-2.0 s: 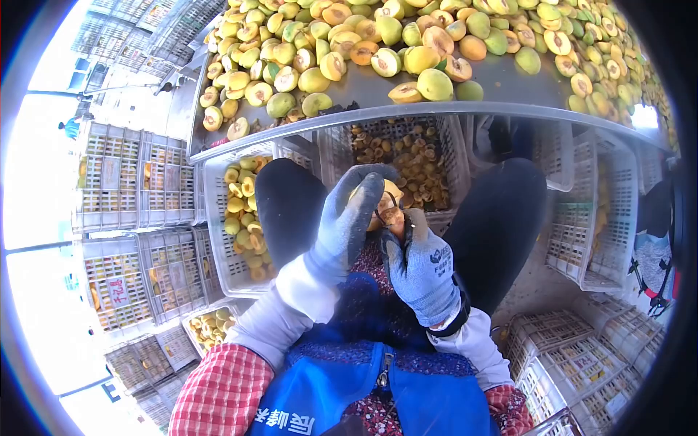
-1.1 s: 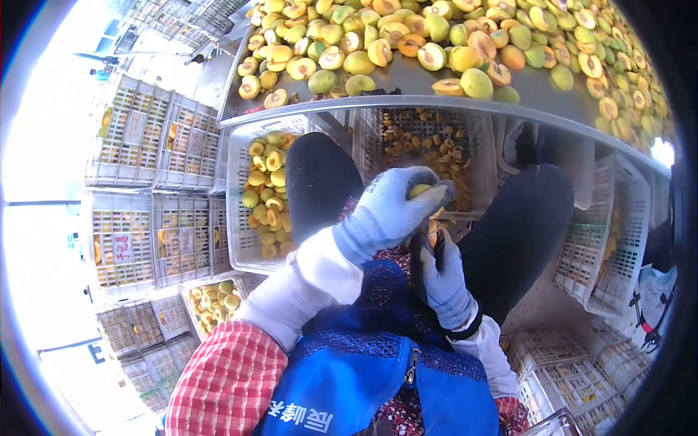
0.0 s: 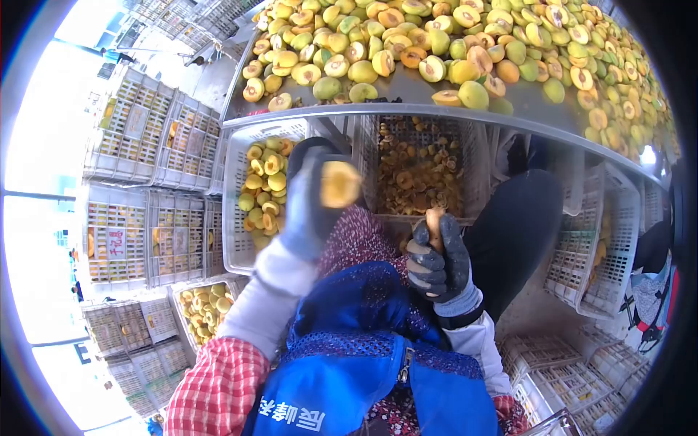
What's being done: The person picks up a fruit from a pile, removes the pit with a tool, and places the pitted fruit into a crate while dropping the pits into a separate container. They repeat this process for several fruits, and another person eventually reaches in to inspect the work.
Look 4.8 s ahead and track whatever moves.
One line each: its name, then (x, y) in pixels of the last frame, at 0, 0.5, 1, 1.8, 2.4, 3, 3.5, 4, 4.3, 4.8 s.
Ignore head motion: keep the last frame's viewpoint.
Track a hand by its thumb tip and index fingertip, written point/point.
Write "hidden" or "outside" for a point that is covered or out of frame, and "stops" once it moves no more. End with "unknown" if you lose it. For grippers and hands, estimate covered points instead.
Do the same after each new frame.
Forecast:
wooden-handled pitting tool: (435, 227) (450, 214) (487, 189) (435, 220) (431, 235) (425, 243) (427, 250) (432, 256) (460, 234) (444, 224)
yellow peach half: (447, 98) (451, 92) (463, 145) (429, 198) (431, 203) (433, 212) (435, 215) (447, 223) (409, 215) hidden
left hand: (350, 175)/(347, 165) (457, 97)/(441, 84) (456, 174)/(465, 105) (421, 168)/(434, 174) (442, 194)/(443, 191) (443, 201)/(441, 197) (447, 210)/(449, 202) (458, 209)/(461, 204) (409, 181)/(422, 183) (267, 148)/(257, 143)
right hand: (448, 217)/(425, 234) (461, 206)/(435, 220) (484, 188)/(469, 192) (427, 238)/(437, 224) (423, 255)/(431, 225) (419, 256)/(415, 239) (433, 244)/(410, 259) (445, 241)/(418, 270) (473, 227)/(453, 251) (456, 218)/(433, 239)

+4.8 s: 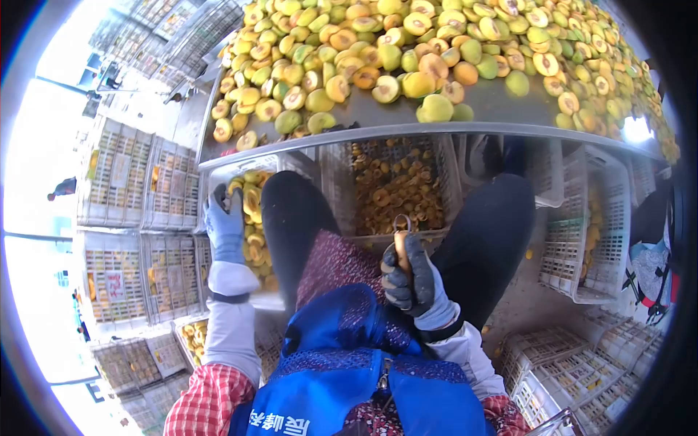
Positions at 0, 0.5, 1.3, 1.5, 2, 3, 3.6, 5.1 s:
wooden-handled pitting tool: (402, 246) (436, 230) (431, 217) (378, 245) (402, 224) (356, 272) (379, 248) (387, 271)
yellow-green peach half: (435, 108) (438, 102) (377, 222) (363, 227) (372, 245) (369, 234) (364, 236) (384, 234)
left hand: (235, 190)/(227, 185) (451, 116)/(435, 92) (366, 202)/(376, 199) (355, 209)/(365, 203) (358, 213)/(366, 205) (362, 215)/(373, 209) (357, 213)/(372, 210) (389, 234)/(389, 224)
right hand: (415, 238)/(392, 262) (446, 222)/(426, 235) (411, 233)/(414, 212) (374, 265)/(383, 245) (387, 238)/(400, 216) (355, 278)/(360, 259) (381, 270)/(390, 240) (376, 264)/(372, 276)

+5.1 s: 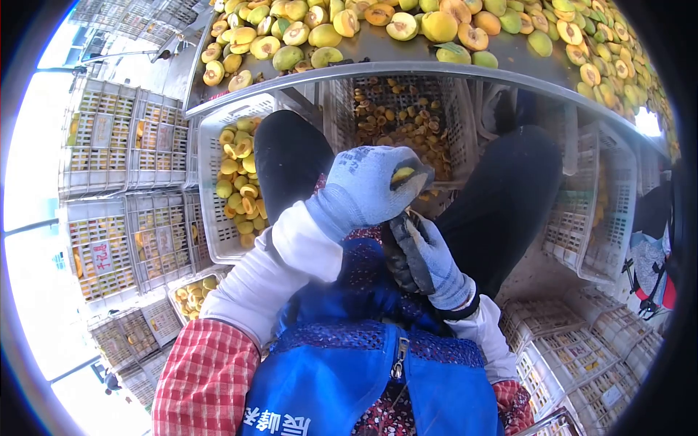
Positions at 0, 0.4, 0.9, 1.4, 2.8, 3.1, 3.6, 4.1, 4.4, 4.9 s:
wooden-handled pitting tool: (410, 221) (395, 219) (401, 208) (412, 193) (446, 171) (419, 186) (381, 188) (392, 189) (394, 196) (412, 205)
yellow-green peach half: (405, 178) (403, 186) (338, 171) hidden hidden hidden hidden hidden hidden hidden
pale green peach half: (401, 27) (401, 27) (401, 27) (401, 27) (405, 157) (397, 161) (357, 165) (371, 163) (379, 164) (411, 161)
left hand: (413, 177)/(412, 166) (407, 167)/(417, 166) (311, 131)/(345, 142) (311, 87)/(305, 82) (410, 154)/(409, 137) (397, 159)/(403, 142) (356, 146)/(367, 139) (368, 148)/(380, 141) (384, 152)/(393, 147) (431, 160)/(435, 146)
right hand: (398, 213)/(391, 227) (399, 211)/(389, 229) (409, 189)/(390, 215) (420, 173)/(396, 193) (422, 172)/(436, 162) (399, 195)/(415, 173) (384, 206)/(389, 181) (384, 215)/(393, 178) (382, 220)/(394, 185) (423, 190)/(402, 218)

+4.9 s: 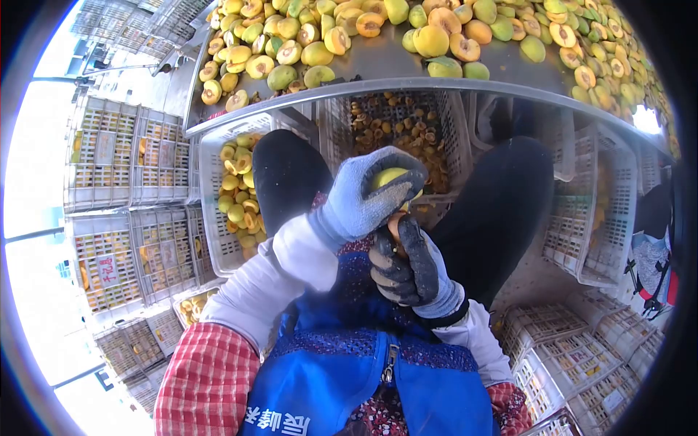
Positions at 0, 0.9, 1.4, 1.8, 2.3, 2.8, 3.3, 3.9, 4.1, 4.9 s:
wooden-handled pitting tool: (397, 227) (387, 240) (389, 248) (390, 242) (398, 227) (421, 199) (444, 195) (391, 214) (419, 195) (469, 169)
pale green peach half: (395, 185) (388, 207) (392, 219) (393, 221) (292, 189) hidden hidden hidden hidden hidden
green-skinned peach half: (444, 69) (444, 69) (444, 69) (444, 69) (444, 69) (444, 69) (397, 61) hidden hidden hidden
left hand: (414, 184)/(420, 168) (392, 196)/(410, 194) (401, 205)/(415, 208) (400, 216)/(412, 205) (281, 184)/(294, 163) (433, 58)/(420, 55) (408, 74)/(386, 48) (424, 107)/(420, 90) (423, 153)/(412, 142) (427, 183)/(426, 171)
right hand: (407, 213)/(389, 239) (394, 229)/(393, 263) (397, 238)/(401, 271) (400, 236)/(397, 267) (409, 209)/(387, 233) (433, 197)/(406, 215) (451, 184)/(429, 193) (392, 235)/(375, 217) (416, 210)/(402, 193) (467, 170)/(452, 175)

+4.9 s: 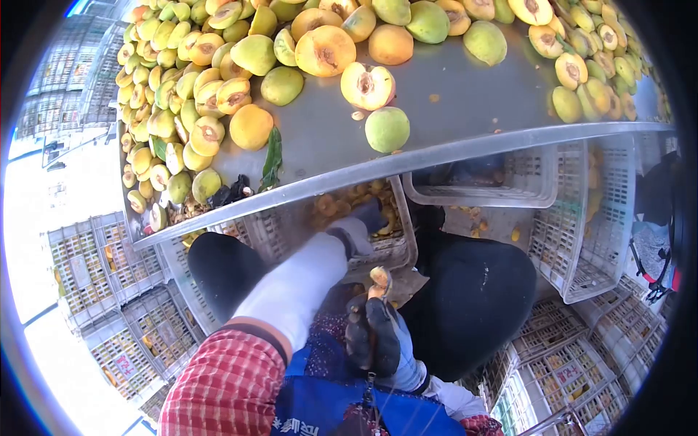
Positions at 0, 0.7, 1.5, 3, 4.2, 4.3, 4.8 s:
wooden-handled pitting tool: (377, 294) (324, 339) (270, 357) (311, 356) (298, 350) (310, 367) (293, 387)
green-skinned peach half: hidden (278, 352) (248, 354) (194, 324) hidden hidden hidden
orange-yellow peach half: (251, 126) (251, 126) (251, 126) (251, 126) (273, 338) (266, 349) (264, 363)
left hand: (381, 222)/(379, 206) (282, 353)/(268, 308) (224, 337)/(253, 325) (195, 318)/(174, 304) (233, 348)/(273, 312) (243, 360)/(265, 322) (241, 371)/(261, 343)
right hand: (372, 302)/(355, 308) (306, 346)/(302, 332) (275, 367)/(279, 357) (320, 339)/(302, 361) (298, 366)/(304, 351) (296, 374)/(302, 361) (291, 396)/(290, 389)

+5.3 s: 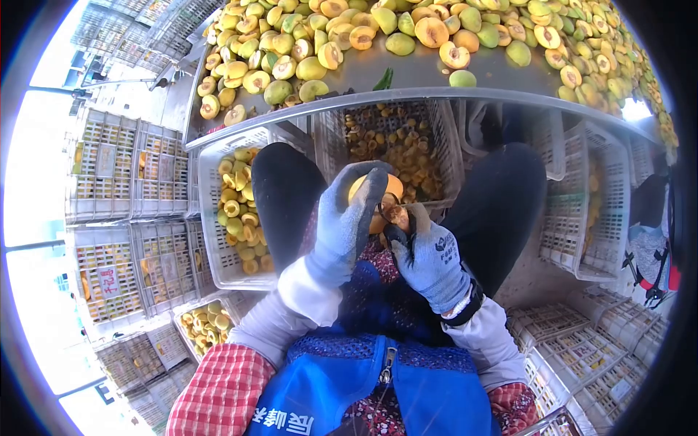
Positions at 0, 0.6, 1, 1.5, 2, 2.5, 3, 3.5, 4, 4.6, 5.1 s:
wooden-handled pitting tool: (396, 214) (388, 221) (391, 224) (408, 215) (401, 220) (400, 233) (376, 250) (398, 226) (384, 205) (380, 219) (367, 230)
orange-yellow peach half: (376, 198) (380, 188) (381, 194) (397, 194) (399, 189) (402, 196) (377, 216) (333, 204) (329, 231) (306, 227) (313, 215)
left hand: (380, 175)/(385, 170) (385, 180)/(386, 170) (384, 189)/(381, 183) (399, 180)/(395, 163) (408, 183)/(406, 172) (409, 187)/(413, 175) (390, 204)/(399, 194) (322, 173)/(340, 172) (306, 200)/(336, 198) (286, 190)/(327, 189) (319, 191)/(331, 179)
right hand: (389, 237)/(403, 221) (391, 239)/(378, 228) (389, 230)/(377, 234) (390, 244)/(403, 211) (389, 239)/(387, 219) (409, 219)/(400, 238) (393, 236)/(369, 265) (407, 211)/(388, 231) (366, 221)/(370, 209) (377, 240)/(372, 212) (370, 240)/(374, 208)

